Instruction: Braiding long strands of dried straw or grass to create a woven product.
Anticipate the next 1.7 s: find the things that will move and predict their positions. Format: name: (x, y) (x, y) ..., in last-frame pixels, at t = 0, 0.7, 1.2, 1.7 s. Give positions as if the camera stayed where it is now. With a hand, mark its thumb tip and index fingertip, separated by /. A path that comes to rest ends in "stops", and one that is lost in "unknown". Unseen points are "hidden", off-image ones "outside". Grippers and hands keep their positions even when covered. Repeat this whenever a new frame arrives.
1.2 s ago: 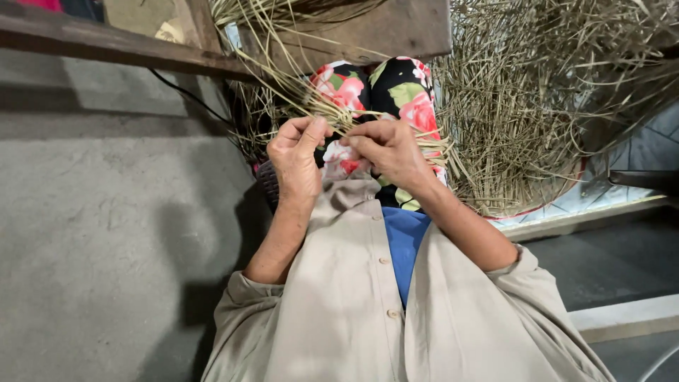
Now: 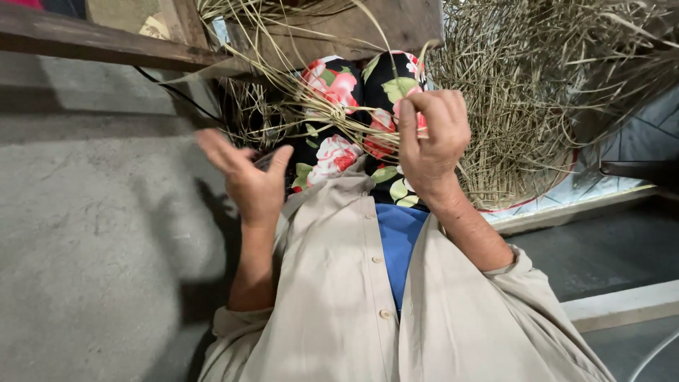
long dried straw strand: (394, 68) (264, 98) (258, 38) hidden
left hand: (287, 142)/(231, 136) (247, 76)/(249, 73) outside/(228, 1) (305, 36)/(276, 2)
right hand: (400, 102)/(394, 109) (413, 216)/(410, 220) (435, 187)/(430, 191) (415, 146)/(413, 138)

